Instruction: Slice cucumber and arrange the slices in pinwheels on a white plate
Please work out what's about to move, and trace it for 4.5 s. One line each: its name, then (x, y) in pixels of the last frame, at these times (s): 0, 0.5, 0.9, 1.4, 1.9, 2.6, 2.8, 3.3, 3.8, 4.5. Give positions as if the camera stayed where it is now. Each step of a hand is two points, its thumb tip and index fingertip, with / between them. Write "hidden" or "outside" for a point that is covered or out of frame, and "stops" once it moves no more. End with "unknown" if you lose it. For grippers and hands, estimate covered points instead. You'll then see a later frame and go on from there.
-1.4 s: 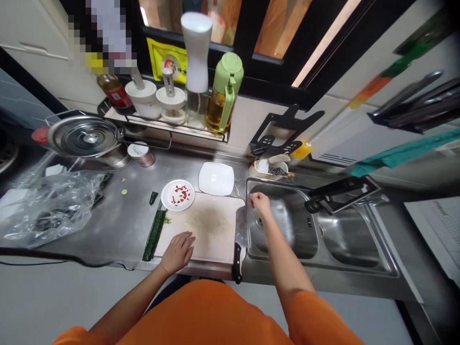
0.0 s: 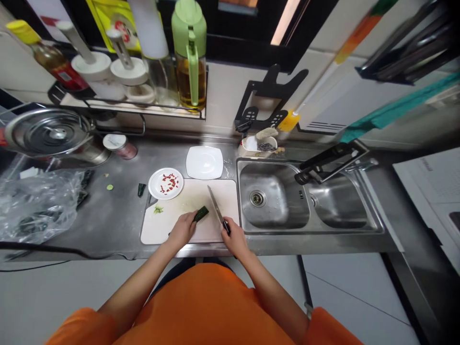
black-handled kitchen knife: (219, 213) (213, 212) (212, 208) (210, 207) (213, 208) (216, 215) (216, 215) (216, 214) (215, 214) (214, 210)
left hand: (195, 222)/(199, 210) (198, 218)/(198, 205) (198, 217)/(201, 206) (200, 214)/(202, 205) stops
right hand: (226, 229)/(222, 218) (221, 229)/(217, 219) (219, 221)/(215, 217) (218, 221)/(211, 214) (222, 224)/(214, 218) (228, 233)/(220, 226) (228, 233)/(220, 226) (228, 233)/(220, 227) (227, 231)/(220, 228) (225, 226)/(218, 225)

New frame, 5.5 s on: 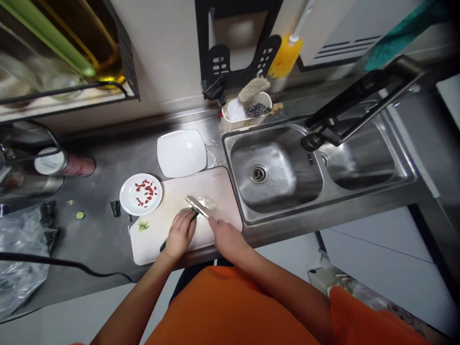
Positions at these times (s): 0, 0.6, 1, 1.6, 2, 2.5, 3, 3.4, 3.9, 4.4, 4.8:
black-handled kitchen knife: (205, 213) (208, 223) (208, 222) (207, 219) (204, 216) (200, 212) (208, 216) (210, 225) (210, 225) (207, 221) (203, 216)
right hand: (221, 229)/(211, 225) (226, 239)/(217, 233) (227, 240)/(218, 235) (225, 235)/(216, 232) (220, 231)/(212, 228) (211, 224)/(206, 222) (224, 233)/(215, 227) (227, 241)/(219, 236) (228, 241)/(219, 236) (223, 235)/(215, 232) (218, 230)/(210, 227)

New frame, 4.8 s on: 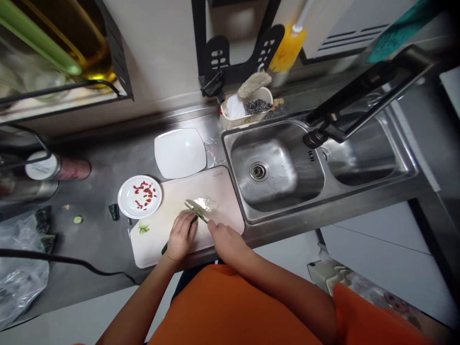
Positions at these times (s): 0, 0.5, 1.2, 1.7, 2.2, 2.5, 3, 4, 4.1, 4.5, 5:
black-handled kitchen knife: (204, 218) (199, 210) (207, 217) (209, 224) (208, 222) (206, 220) (201, 214) (208, 220) stops
right hand: (220, 231)/(212, 228) (211, 223)/(204, 222) (224, 234)/(215, 227) (224, 240)/(216, 234) (224, 238)/(217, 233) (222, 236)/(215, 232) (215, 228)/(209, 226) (223, 235)/(217, 230) (223, 238)/(217, 232) stops

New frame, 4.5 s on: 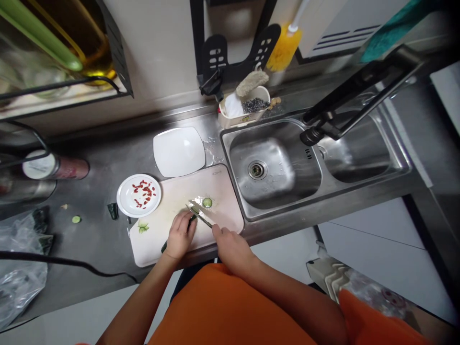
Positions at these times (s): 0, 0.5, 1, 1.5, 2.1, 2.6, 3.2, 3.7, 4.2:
black-handled kitchen knife: (208, 221) (207, 220) (202, 214) (199, 210) (219, 210) (223, 208) (230, 215) (232, 225) (209, 223)
left hand: (193, 221)/(195, 213) (194, 220)/(195, 213) (194, 220)/(196, 212) (193, 220)/(196, 212) (195, 221)/(195, 211) (213, 204)/(207, 203) (203, 196)/(195, 194) (193, 203)/(192, 204) (193, 219)/(195, 214)
right hand: (223, 238)/(217, 233) (221, 235)/(216, 232) (217, 228)/(210, 225) (211, 222)/(206, 221) (227, 215)/(221, 213) (228, 213)/(225, 213) (240, 222)/(235, 220) (248, 237)/(241, 233) (223, 248)/(215, 235)

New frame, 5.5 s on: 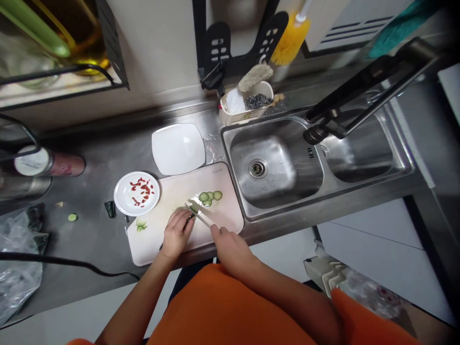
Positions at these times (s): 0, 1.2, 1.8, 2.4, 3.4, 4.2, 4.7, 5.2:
black-handled kitchen knife: (206, 220) (203, 210) (210, 225) (208, 225) (198, 211) (208, 221) (210, 227) (209, 226)
right hand: (223, 247)/(216, 236) (217, 227)/(209, 223) (226, 253)/(218, 239) (225, 251)/(218, 239) (210, 225)/(205, 223) (224, 239)/(217, 234) (226, 253)/(218, 240) (225, 249)/(218, 240)

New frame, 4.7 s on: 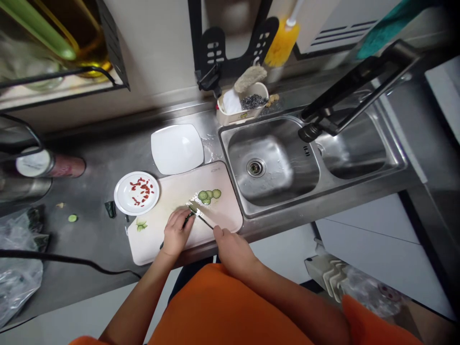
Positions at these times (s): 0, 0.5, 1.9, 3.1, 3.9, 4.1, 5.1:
dark green cucumber: (178, 229) (178, 228) (177, 228) (127, 242) (129, 257) stops
black-handled kitchen knife: (209, 224) (208, 223) (196, 206) hidden (221, 209) (225, 209) (219, 228)
left hand: (192, 217)/(193, 211) (192, 216)/(193, 211) (191, 220)/(192, 209) (142, 233)/(116, 231) (214, 212)/(208, 207) (212, 204)/(206, 201) (186, 196)/(187, 192)
right hand: (225, 249)/(218, 237) (224, 245)/(217, 237) (207, 219)/(202, 217) unknown

